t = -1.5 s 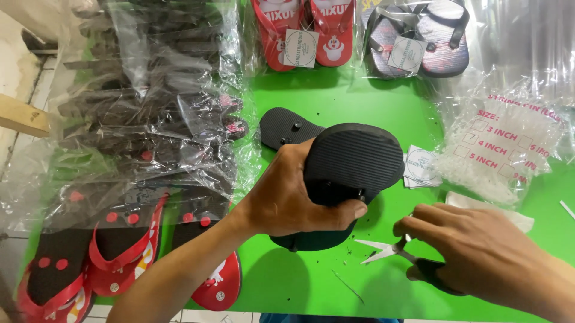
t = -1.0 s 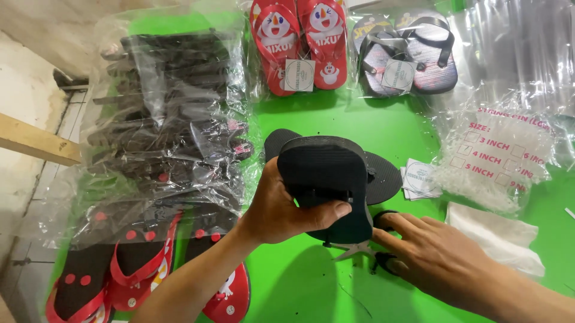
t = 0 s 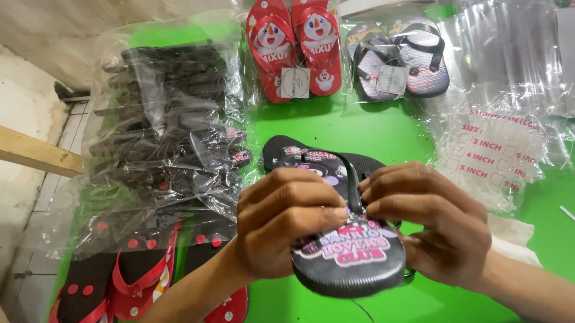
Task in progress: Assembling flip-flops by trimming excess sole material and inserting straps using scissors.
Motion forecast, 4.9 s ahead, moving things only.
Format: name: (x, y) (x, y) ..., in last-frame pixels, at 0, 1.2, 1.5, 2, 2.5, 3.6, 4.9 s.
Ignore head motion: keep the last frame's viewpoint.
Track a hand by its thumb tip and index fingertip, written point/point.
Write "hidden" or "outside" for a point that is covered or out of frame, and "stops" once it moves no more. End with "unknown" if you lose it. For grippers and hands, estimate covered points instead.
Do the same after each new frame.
black Kuromi flip-flop: (341, 224) (315, 103) (317, 109) (324, 114) (328, 115) (303, 108) (307, 129)
black-handled scissors: hidden (373, 249) (373, 257) (404, 232) (389, 205) (376, 201) (364, 188)
left hand: (338, 225)/(341, 216) (336, 179)/(332, 183) (337, 182)/(315, 201) (335, 182)/(318, 200) (334, 183)/(331, 172) (322, 170)/(323, 168) (327, 188)/(313, 159)
right hand: (387, 246)/(373, 209) (381, 273)/(364, 242) (375, 256)/(378, 249) (404, 240)/(382, 208) (381, 222)/(369, 191) (392, 217)/(381, 197) (369, 194)/(365, 184)

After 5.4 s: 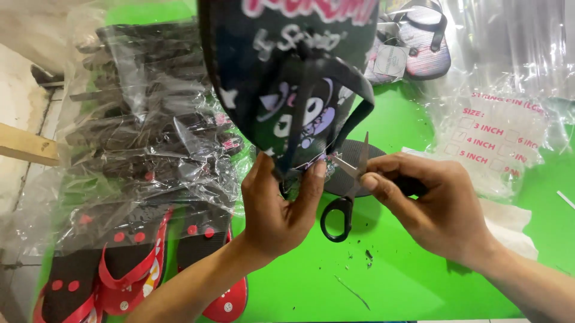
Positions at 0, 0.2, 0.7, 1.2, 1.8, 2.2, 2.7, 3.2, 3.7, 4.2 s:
black Kuromi flip-flop: (296, 99) (281, 91) (274, 88) (278, 86) (269, 86) (266, 87) (265, 86) (247, 85) (277, 94) (269, 107)
black-handled scissors: (358, 179) (356, 178) (353, 180) (356, 185) (353, 189) (351, 187) (351, 185) (372, 173) (374, 171) (366, 174)
left hand: (319, 169)/(312, 149) (314, 160)/(315, 158) (304, 159)/(301, 167) (301, 158)/(303, 145) (295, 159)/(302, 146) (293, 157)/(300, 150) (294, 157)/(301, 159) (300, 156)/(300, 147) (311, 161)/(313, 170) (319, 165)/(321, 172)
right hand: (365, 185)/(358, 175) (362, 183)/(360, 177) (360, 192)/(361, 173) (364, 189)/(363, 177) (362, 188)/(349, 185) (358, 186)/(354, 178) (358, 184)/(350, 183) (378, 181)/(381, 182) (381, 179)/(374, 165) (371, 183)/(368, 177)

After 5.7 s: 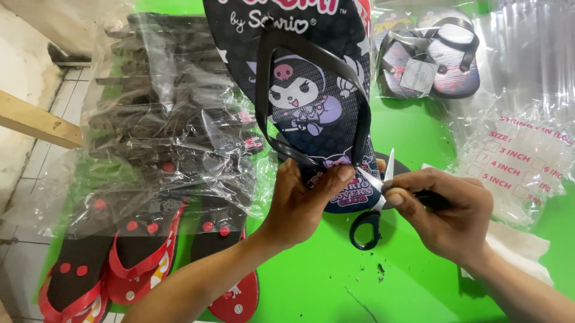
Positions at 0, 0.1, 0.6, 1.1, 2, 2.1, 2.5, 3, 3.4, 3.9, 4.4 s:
black Kuromi flip-flop: (304, 99) (303, 99) (298, 98) (303, 99) (300, 98) (301, 98) (304, 97) (311, 92) (311, 95) (338, 97) (353, 106)
black-handled scissors: (384, 193) (384, 191) (377, 197) (377, 198) (381, 191) (381, 192) (382, 190) (392, 189) (388, 189) (402, 192) (420, 193)
left hand: (347, 170)/(357, 171) (347, 169)/(357, 172) (341, 167)/(336, 194) (340, 166)/(325, 195) (340, 166)/(347, 189) (341, 164)/(344, 191) (342, 164)/(348, 180) (357, 177)/(350, 185) (351, 174)/(349, 187) (359, 176)/(359, 179) (364, 184)/(354, 190)
right hand: (389, 196)/(390, 188) (390, 196)/(391, 186) (383, 198)/(385, 195) (383, 200)/(383, 198) (386, 196)/(384, 189) (387, 195)/(384, 190) (388, 194)/(385, 188) (397, 193)/(392, 188) (394, 197)/(394, 189) (403, 213)/(408, 194) (425, 213)/(419, 195)

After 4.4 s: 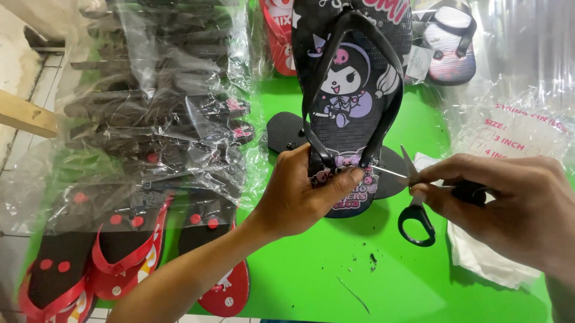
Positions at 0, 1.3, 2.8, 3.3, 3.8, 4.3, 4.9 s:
black Kuromi flip-flop: (347, 92) (356, 96) (361, 89) (346, 90) (355, 89) (344, 93) (349, 91)
black-handled scissors: (415, 183) (393, 174) (396, 178) (397, 177) (405, 182) (407, 184) (404, 180)
left hand: (359, 174)/(347, 181) (351, 168)/(339, 149) (358, 172)/(353, 152) (357, 167)/(348, 163) (350, 167)/(341, 149) (359, 169)/(349, 159) (360, 170)/(352, 156)
right hand: (421, 203)/(414, 185) (402, 184)/(394, 180) (400, 190)/(398, 190) (404, 192)/(399, 188) (414, 197)/(409, 191) (412, 196)/(409, 195) (409, 195)/(407, 193)

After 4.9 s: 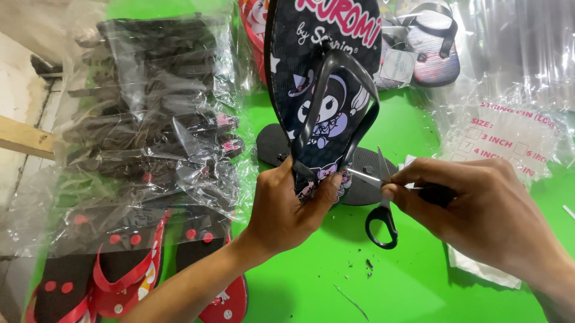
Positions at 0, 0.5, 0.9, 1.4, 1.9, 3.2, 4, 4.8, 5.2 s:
black Kuromi flip-flop: (322, 103) (323, 102) (329, 106) (337, 107) (333, 108) (331, 114) (326, 111) (305, 113) (294, 109)
black-handled scissors: (385, 185) (386, 184) (385, 190) (381, 187) (391, 190) (384, 192) (397, 191) (373, 194) (363, 194)
left hand: (336, 179)/(331, 165) (336, 180)/(331, 162) (336, 182)/(331, 174) (337, 183)/(332, 165) (341, 182)/(328, 192) (330, 182)/(333, 192) (334, 180)/(323, 192) (320, 178)/(312, 195) (311, 175)/(313, 190)
right hand: (390, 200)/(389, 198) (392, 201)/(390, 195) (387, 205)/(390, 202) (385, 202)/(389, 199) (392, 210)/(392, 202) (394, 202)/(392, 198) (402, 208)/(399, 200) (376, 205)/(376, 210) (367, 200)/(368, 198)

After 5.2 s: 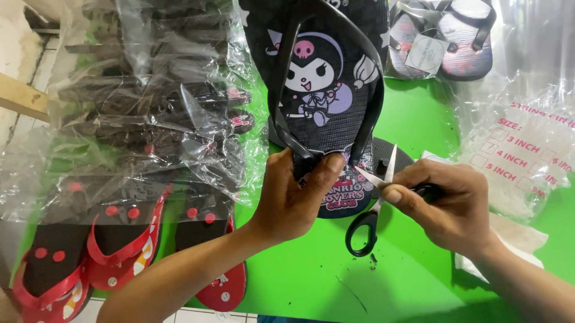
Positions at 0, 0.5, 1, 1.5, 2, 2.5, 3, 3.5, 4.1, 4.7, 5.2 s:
black Kuromi flip-flop: (325, 88) (324, 93) (315, 88) (313, 81) (343, 90) (371, 105) (381, 113) (378, 102) (375, 105) (335, 85) (303, 98)
black-handled scissors: (384, 189) (383, 190) (372, 189) (382, 180) (445, 148) (424, 138) (389, 154) (435, 163) (428, 175) (426, 185) (430, 188)
left hand: (337, 163)/(333, 180) (339, 169)/(329, 196) (331, 162)/(329, 178) (331, 152)/(327, 169) (345, 167)/(348, 162) (361, 178)/(350, 179) (367, 190)/(346, 197) (372, 184)/(364, 155) (346, 164)/(353, 167) (329, 152)/(322, 166) (345, 162)/(337, 146)
right hand: (388, 196)/(388, 194) (385, 197)/(387, 199) (377, 194)/(376, 193) (387, 190)/(380, 186) (440, 166)/(431, 162) (391, 138)/(416, 143) (361, 162)/(370, 145) (412, 163)/(413, 147) (397, 177)/(396, 169) (419, 200)/(402, 188) (468, 211)/(412, 170)

